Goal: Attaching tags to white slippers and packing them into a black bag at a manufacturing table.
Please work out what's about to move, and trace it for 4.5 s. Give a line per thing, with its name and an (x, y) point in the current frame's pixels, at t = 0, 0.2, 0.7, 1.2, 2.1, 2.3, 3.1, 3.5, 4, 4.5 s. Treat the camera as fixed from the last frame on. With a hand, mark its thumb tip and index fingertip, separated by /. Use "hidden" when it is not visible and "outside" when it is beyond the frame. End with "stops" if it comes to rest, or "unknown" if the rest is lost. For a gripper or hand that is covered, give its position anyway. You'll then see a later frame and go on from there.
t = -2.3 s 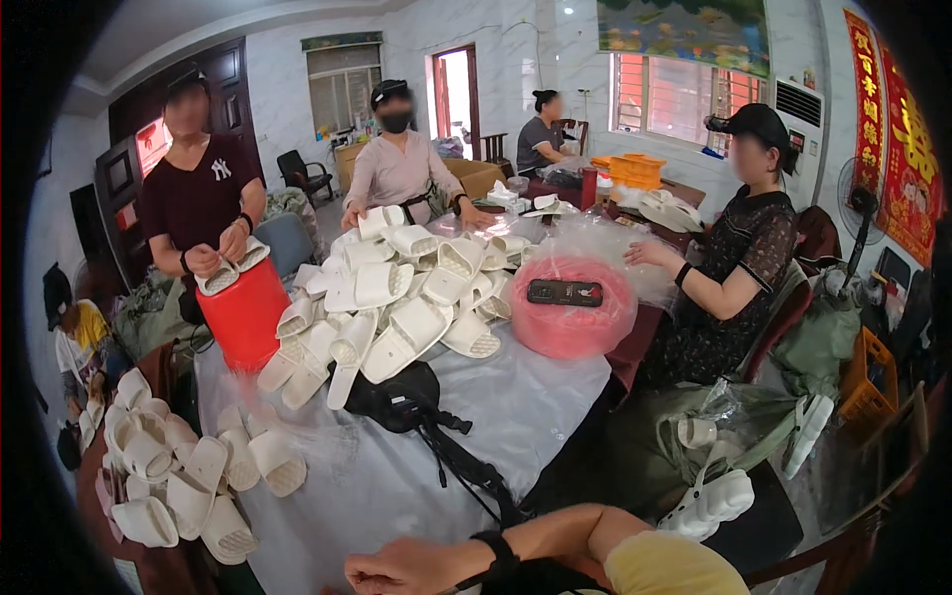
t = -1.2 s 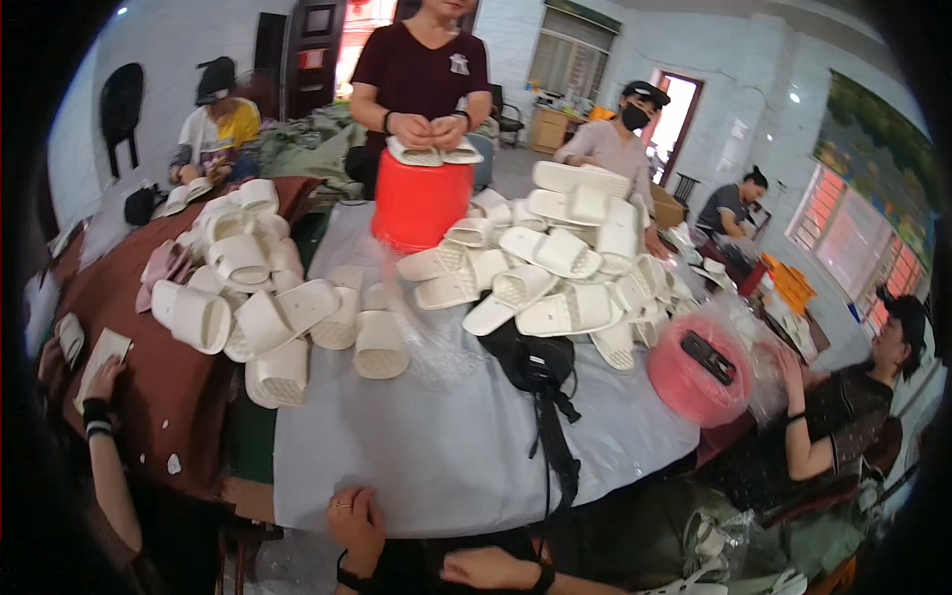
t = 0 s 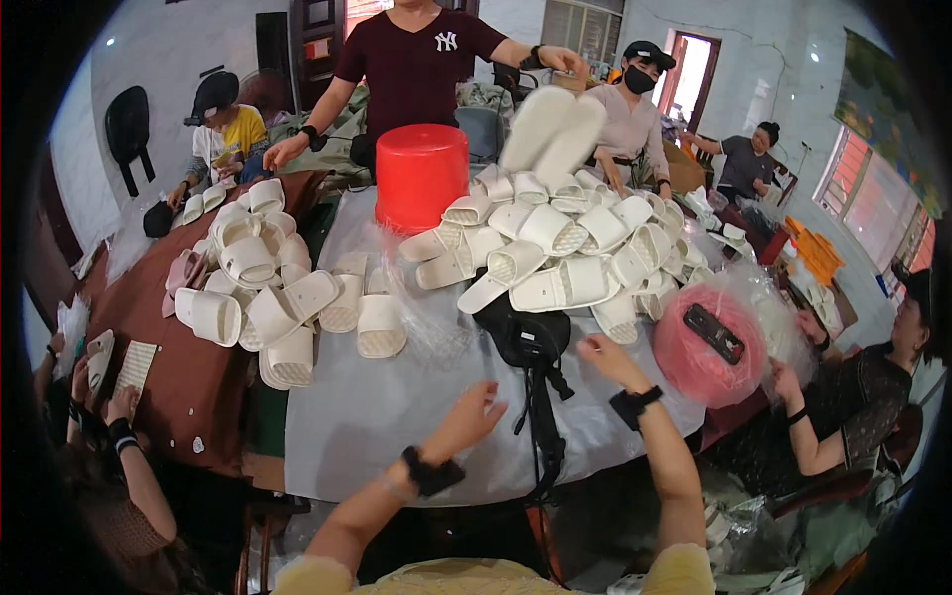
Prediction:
black bag: (528, 333) (523, 330) (516, 333) (495, 406) (472, 420) (467, 420) (466, 417) (466, 417) (481, 404) (510, 337)
white slipper: (501, 277) (501, 277) (501, 277) (501, 277) (501, 277) (501, 277) (521, 334) (545, 341) (580, 352) (580, 352)
white slipper: (562, 284) (562, 284) (562, 284) (562, 284) (562, 284) (562, 284) (575, 329) (624, 345) stops
left hand: (505, 407)/(496, 387) (511, 351)/(495, 343) (501, 333)/(493, 331) (465, 431)/(462, 427) (452, 487)/(425, 457) (434, 477)/(421, 458) (430, 481)/(416, 474) (436, 479)/(421, 467) (471, 458)/(461, 445) (515, 390)/(501, 382)
right hand: (578, 348)/(585, 339) (543, 344)/(559, 334) (544, 331)/(548, 337) (525, 441)/(532, 439) (517, 463)/(516, 445) (568, 385)/(574, 378) (531, 336)/(537, 328) (569, 371)/(573, 364) (509, 371)/(511, 389) (530, 313)/(537, 317)

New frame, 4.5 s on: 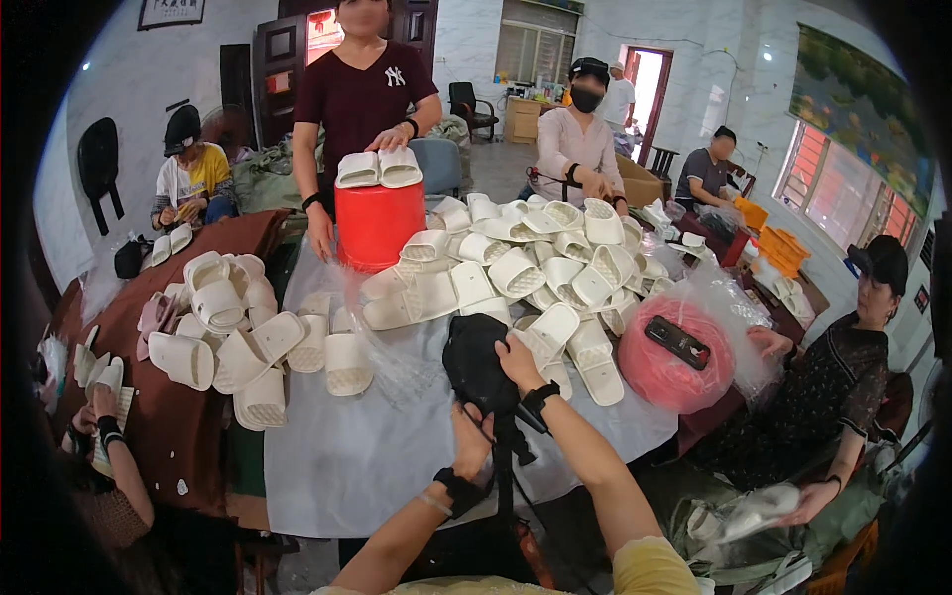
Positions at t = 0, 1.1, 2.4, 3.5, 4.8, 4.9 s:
black bag: (480, 364) (470, 407) (480, 402) (481, 409) (477, 401) (478, 401)
left hand: (489, 416)/(475, 409) (475, 476)/(467, 465) (457, 390)/(463, 389) (455, 472)/(456, 464) (485, 450)/(470, 455) (478, 449)/(465, 450)
right hand: (498, 340)/(506, 343) (471, 404)/(487, 404) (489, 441)/(490, 441) (504, 471)/(507, 466) (488, 450)/(487, 433) (485, 459)/(484, 433)

